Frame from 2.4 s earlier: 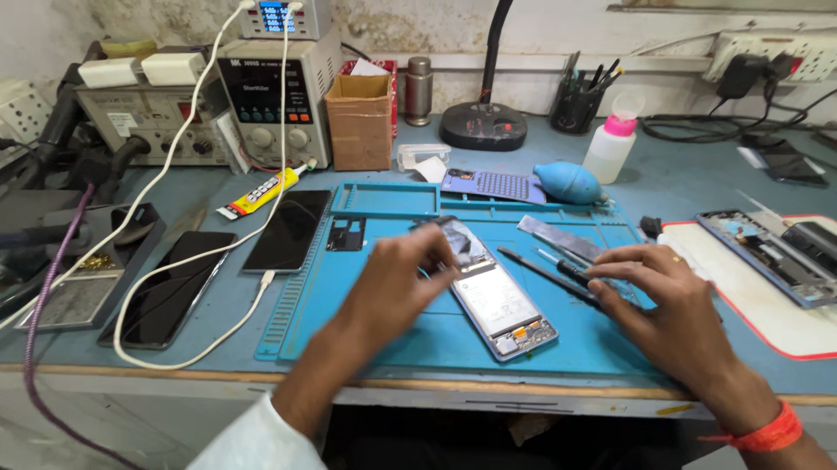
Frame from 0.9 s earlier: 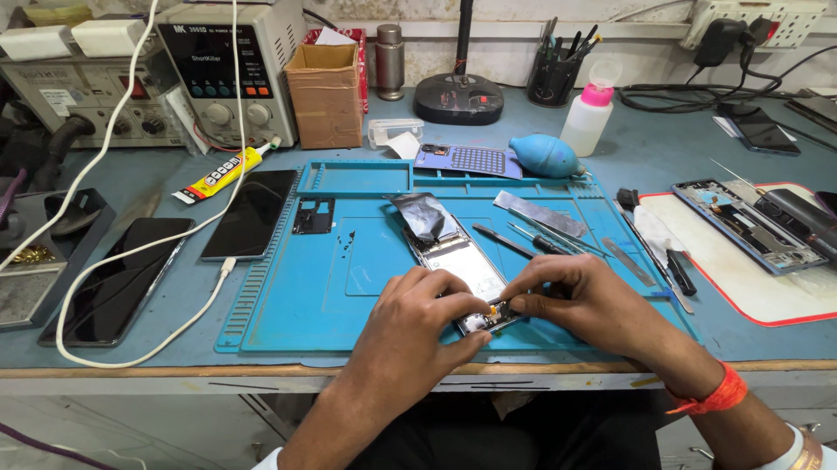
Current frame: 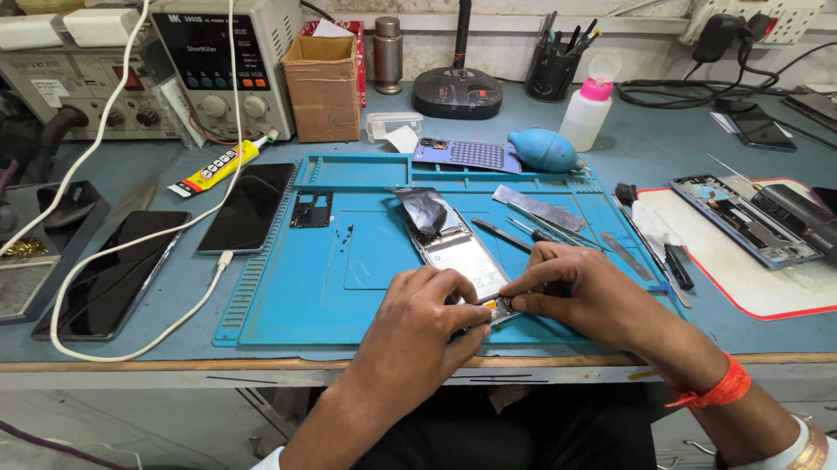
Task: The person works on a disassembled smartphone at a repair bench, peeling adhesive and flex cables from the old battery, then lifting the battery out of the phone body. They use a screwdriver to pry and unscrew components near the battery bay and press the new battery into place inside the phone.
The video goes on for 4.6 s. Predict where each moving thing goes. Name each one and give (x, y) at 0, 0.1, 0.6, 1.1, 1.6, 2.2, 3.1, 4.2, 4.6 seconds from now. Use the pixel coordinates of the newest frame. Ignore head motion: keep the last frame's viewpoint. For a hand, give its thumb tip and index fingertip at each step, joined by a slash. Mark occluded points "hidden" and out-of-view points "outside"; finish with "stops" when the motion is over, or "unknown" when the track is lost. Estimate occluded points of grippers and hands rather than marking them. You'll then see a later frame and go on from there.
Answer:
black precision screwdriver: (541, 236) (541, 236) (541, 236) (541, 236) (541, 236) (541, 236) (564, 257) (588, 245) (581, 244)
left hand: (485, 336)/(487, 320) (486, 335)/(488, 321) (493, 330)/(482, 315) (499, 330)/(493, 317) (490, 336)/(487, 318) (346, 221)/(348, 212) (350, 211)/(346, 202) (488, 286)/(495, 250) (496, 307)/(504, 251)
right hand: (516, 311)/(502, 296) (517, 308)/(504, 297) (544, 344)/(514, 303) (552, 336)/(528, 303) (549, 322)/(540, 300) (588, 257)/(597, 253) (585, 271)/(593, 265) (614, 235)/(637, 199) (602, 236)/(626, 192)

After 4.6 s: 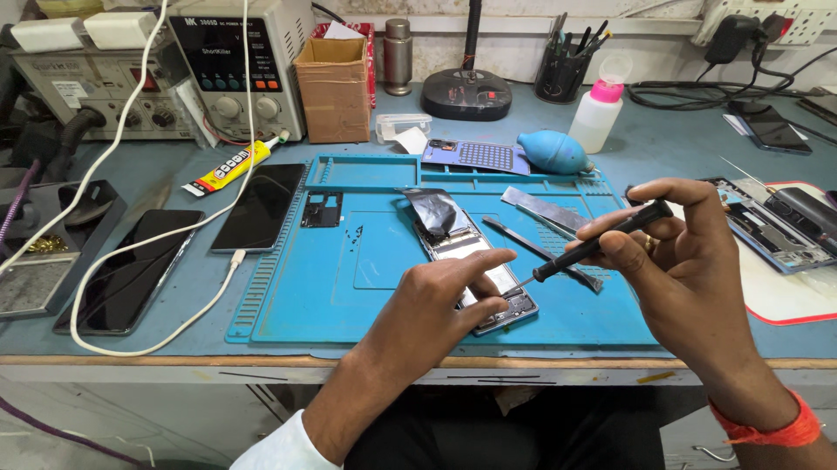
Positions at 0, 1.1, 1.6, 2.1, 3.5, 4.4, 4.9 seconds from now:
black precision screwdriver: (591, 245) (589, 232) (579, 241) (560, 255) (552, 244) stops
left hand: (504, 308)/(512, 252) (517, 309)/(524, 261) (509, 318)/(528, 266) (500, 327)/(522, 268) (345, 242)/(342, 236) (364, 219)/(352, 209) (452, 280)/(456, 254)
right hand: (612, 238)/(637, 194) (601, 236)/(605, 181) (579, 246)/(592, 192) (560, 266)/(550, 221) (543, 249)/(551, 209) (536, 242)/(546, 201) (535, 253)/(556, 205)

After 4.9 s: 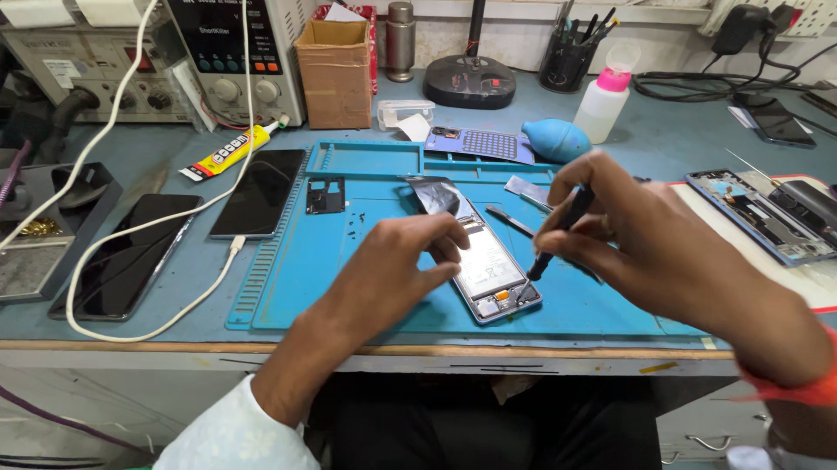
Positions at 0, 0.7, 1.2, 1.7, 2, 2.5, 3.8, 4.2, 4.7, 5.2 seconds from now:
black precision screwdriver: (557, 234) (553, 231) (558, 220) (562, 220) (551, 231) (543, 246) (543, 234) (539, 242) (537, 237) (545, 240)
left hand: (454, 270)/(459, 243) (497, 299)/(502, 265) (498, 298)/(501, 262) (499, 297)/(497, 260) (498, 309)/(505, 273) (487, 314)/(501, 288) (350, 238)/(345, 230) (359, 233)/(349, 226) (468, 283)/(470, 255) (499, 300)/(505, 266)
right hand: (540, 243)/(562, 194) (534, 243)/(569, 200) (548, 226)/(575, 175) (553, 227)/(571, 182) (546, 250)/(560, 198) (541, 261)/(534, 215) (534, 251)/(545, 206) (521, 255)/(529, 209) (522, 252)/(541, 208) (536, 253)/(558, 201)

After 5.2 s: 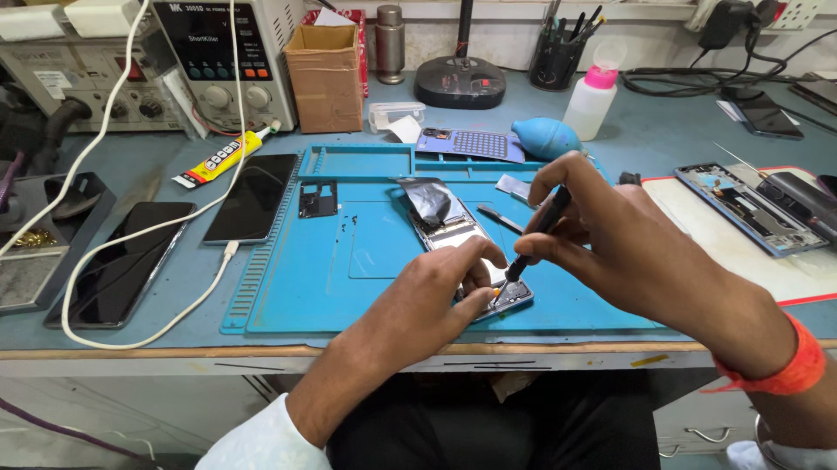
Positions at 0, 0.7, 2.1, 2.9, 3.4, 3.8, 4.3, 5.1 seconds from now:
black precision screwdriver: (535, 238) (559, 211) (569, 208) (562, 222) (551, 221) stops
left hand: (492, 298)/(497, 264) (476, 269)/(494, 233) (507, 280)/(518, 228) (500, 288)/(536, 228) (475, 273)/(474, 260) (482, 268)/(479, 265) (484, 269)/(481, 261) (490, 268)/(494, 256)
right hand: (527, 250)/(547, 199) (550, 214)/(574, 163) (563, 216)/(577, 158) (557, 232)/(559, 175) (532, 226)/(526, 181) (537, 216)/(560, 170) (530, 225)/(540, 182) (536, 224)/(562, 177)

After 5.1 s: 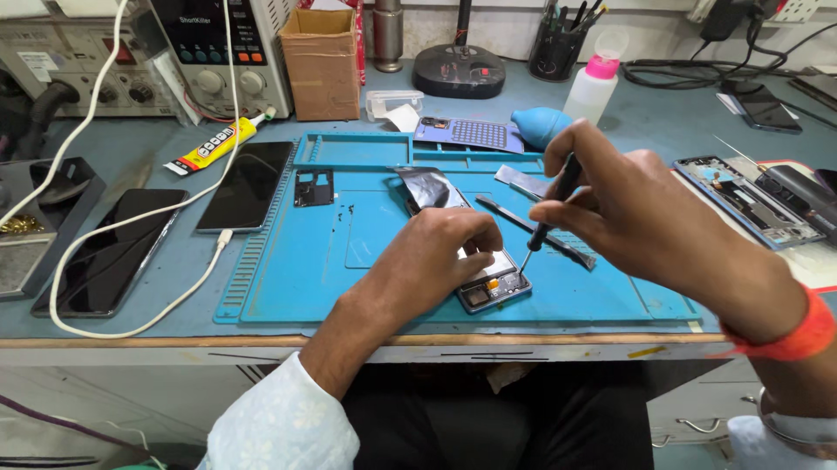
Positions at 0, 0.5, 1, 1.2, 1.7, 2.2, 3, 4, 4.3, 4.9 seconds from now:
black precision screwdriver: (552, 206) (549, 210) (552, 208) (549, 213) (553, 207) (564, 191) (551, 207) (549, 201) (546, 210) (544, 212)
left hand: (488, 259)/(492, 247) (494, 256)/(503, 240) (493, 268)/(501, 245) (493, 260)/(506, 238) (495, 270)/(502, 239) (502, 277)/(511, 231) (486, 289)/(508, 252) (416, 256)/(431, 236) (431, 265)/(443, 248) (447, 272)/(458, 256)
right hand: (535, 215)/(562, 168) (527, 220)/(531, 175) (550, 221)/(570, 176) (536, 218)/(547, 178) (532, 211)/(564, 166) (554, 199)/(584, 142) (544, 221)/(559, 165) (541, 215)/(546, 156) (541, 219)/(548, 166) (541, 223)/(544, 172)

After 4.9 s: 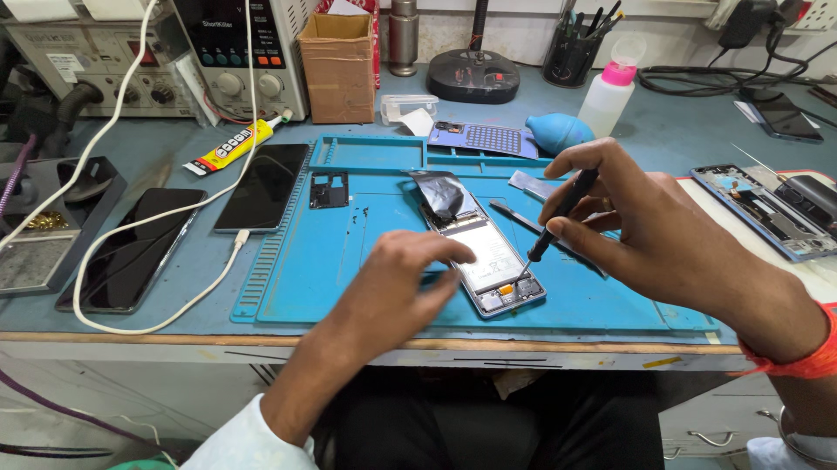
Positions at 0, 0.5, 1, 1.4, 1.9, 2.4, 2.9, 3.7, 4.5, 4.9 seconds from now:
left hand: (459, 276)/(471, 260) (498, 310)/(515, 289) (492, 306)/(513, 287) (488, 306)/(509, 288) (490, 309)/(509, 290) (485, 306)/(511, 287) (484, 307)/(511, 289) (485, 301)/(504, 280) (352, 213)/(357, 204) (354, 220)/(347, 213)
right hand: (556, 229)/(560, 178) (560, 223)/(569, 170) (569, 226)/(582, 171) (564, 230)/(576, 180) (564, 230)/(573, 180) (563, 229)/(577, 178) (564, 231)/(574, 181) (548, 237)/(531, 173) (547, 214)/(567, 181) (530, 216)/(557, 164)

